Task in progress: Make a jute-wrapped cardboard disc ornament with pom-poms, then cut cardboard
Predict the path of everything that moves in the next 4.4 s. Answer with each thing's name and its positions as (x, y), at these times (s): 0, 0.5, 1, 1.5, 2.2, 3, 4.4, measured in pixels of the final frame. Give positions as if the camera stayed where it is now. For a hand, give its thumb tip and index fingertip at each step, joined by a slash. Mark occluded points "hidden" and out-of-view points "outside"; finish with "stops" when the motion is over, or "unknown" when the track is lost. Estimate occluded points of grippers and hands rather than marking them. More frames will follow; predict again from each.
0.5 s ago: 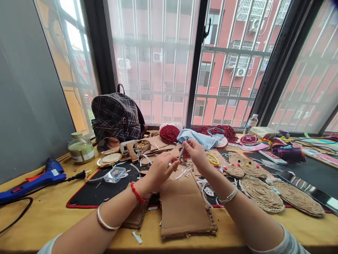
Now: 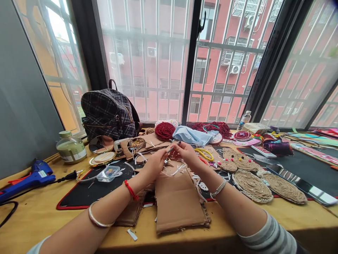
red and yellow scissors: (201, 155) (201, 155) (201, 155) (196, 156) (195, 147) (192, 147) (176, 147)
brown cardboard piece with round cutouts: (177, 196) (177, 196) (177, 196) (177, 196) (177, 194) (160, 171) (166, 173)
thin gray pen: (171, 149) (169, 150) (166, 152) (150, 149) (147, 146) (143, 141) (154, 147)
left hand: (166, 155)/(171, 156) (169, 154)/(171, 156) (168, 153)/(168, 159) (148, 151)/(150, 147) (167, 171)/(156, 172) (147, 140)/(146, 139) (159, 144)/(160, 148)
right hand: (172, 145)/(172, 150) (169, 147)/(170, 152) (168, 150)/(171, 157) (198, 157)/(200, 155) (191, 144)/(199, 133) (184, 146)/(187, 143) (178, 149)/(171, 142)

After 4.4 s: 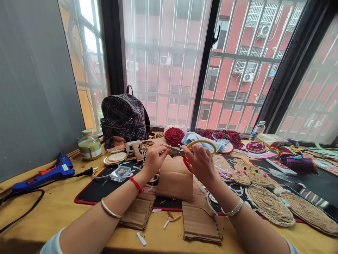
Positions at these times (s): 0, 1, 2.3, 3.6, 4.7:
red and yellow scissors: (187, 152) (201, 145) (203, 145) (190, 153) (189, 154)
brown cardboard piece with round cutouts: (175, 179) (175, 179) (177, 145) (166, 131) (165, 132)
left hand: (170, 148)/(170, 153) (156, 157)/(155, 156) (170, 150)/(172, 152) (174, 141)/(180, 153) (173, 139)/(178, 148)
right hand: (189, 155)/(182, 147) (196, 147)/(203, 139) (197, 142)/(196, 140) (182, 152)/(183, 157) (183, 153)/(185, 162)

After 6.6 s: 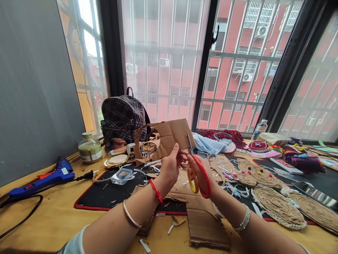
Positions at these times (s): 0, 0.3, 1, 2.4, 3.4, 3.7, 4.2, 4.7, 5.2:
brown cardboard piece with round cutouts: (170, 138) (169, 137) (170, 134) hidden (167, 144) (166, 144) (167, 144) (165, 137) (161, 137)
right hand: (187, 155)/(189, 165) (187, 155)/(189, 165) (189, 152)/(191, 164) (186, 155)/(184, 164) (187, 155)/(189, 169) (187, 156)/(189, 171) (187, 154)/(186, 166) (195, 148)/(187, 162) (201, 143)/(190, 165)

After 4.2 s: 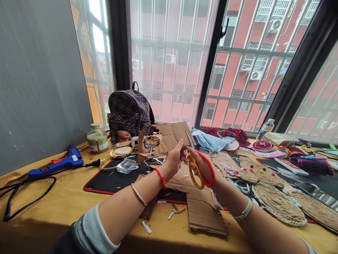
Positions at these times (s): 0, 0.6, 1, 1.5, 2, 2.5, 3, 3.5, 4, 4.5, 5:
red and yellow scissors: (193, 152) (195, 149) (196, 147) (201, 148) (200, 146) (204, 147) (200, 145) (201, 144) stops
brown cardboard piece with round cutouts: (170, 137) (168, 130) (164, 130) (170, 130) (174, 136) (175, 138) (175, 136) (176, 134) (177, 133) (178, 130) (178, 129)
left hand: (184, 138)/(185, 151) (179, 133)/(179, 142) (178, 134)/(181, 146) (181, 136)/(185, 148) (188, 142)/(192, 158) (190, 144)/(195, 158) (189, 142)/(193, 156) (190, 141)/(192, 156) (188, 141)/(193, 154) (188, 138)/(194, 141) (187, 138)/(193, 140)
right hand: (189, 147)/(188, 158) (198, 141)/(189, 155) (203, 137)/(192, 158) (208, 138)/(196, 158) (204, 138)/(195, 158) (210, 135)/(201, 158) (202, 141)/(199, 158) (200, 143)/(202, 158) (198, 143)/(199, 156) (198, 143)/(199, 156) (197, 142)/(202, 156)

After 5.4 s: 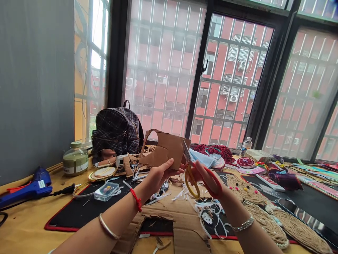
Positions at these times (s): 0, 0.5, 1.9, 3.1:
right hand: (195, 160)/(187, 175) (195, 160)/(190, 175) (189, 164)/(191, 172) (195, 164)/(193, 174)

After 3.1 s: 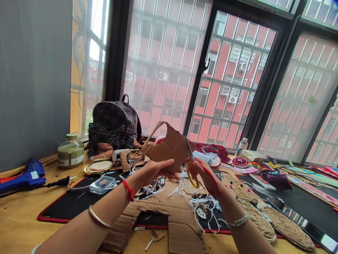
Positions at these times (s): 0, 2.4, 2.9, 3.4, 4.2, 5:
red and yellow scissors: (191, 159) (193, 160) (194, 161) (194, 162) (182, 169) (183, 165)
brown cardboard piece with round cutouts: (170, 147) (171, 148) (170, 150) (169, 151) (161, 144) (162, 150)
left hand: (174, 160)/(180, 165) (175, 163)/(179, 171) (175, 167)/(179, 170) (170, 166)/(174, 171) (173, 155)/(177, 158) (175, 157)/(177, 170)
right hand: (192, 161)/(190, 171) (192, 164)/(190, 150) unknown

